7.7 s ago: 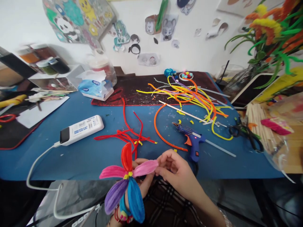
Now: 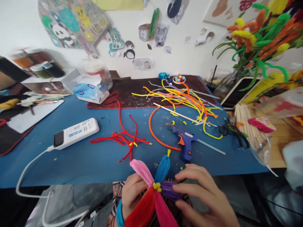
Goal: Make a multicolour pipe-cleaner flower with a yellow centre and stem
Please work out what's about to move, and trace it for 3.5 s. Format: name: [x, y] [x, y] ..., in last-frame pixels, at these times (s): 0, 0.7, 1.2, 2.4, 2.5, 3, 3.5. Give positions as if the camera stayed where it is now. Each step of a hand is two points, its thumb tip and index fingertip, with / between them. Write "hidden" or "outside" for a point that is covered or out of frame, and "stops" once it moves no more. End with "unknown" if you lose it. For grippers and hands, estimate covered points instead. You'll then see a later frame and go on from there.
multicolour pipe-cleaner flower: [157, 187] [155, 188] [156, 190] [161, 193] [161, 194] [160, 194] [161, 197]
right hand: [179, 195]/[177, 190] [175, 192]/[176, 199] outside/[169, 200] [172, 197]/[163, 194] [172, 197]/[163, 195] [172, 201]/[163, 198] [170, 203]/[161, 205]

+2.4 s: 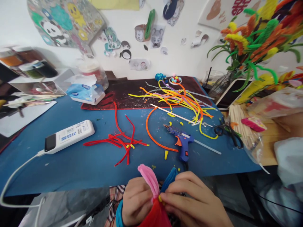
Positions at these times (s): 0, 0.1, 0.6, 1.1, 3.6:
right hand: [170, 202]/[161, 198] [170, 201]/[161, 199] [170, 206]/[161, 203] [169, 208]/[159, 211] [153, 201]/[149, 185]

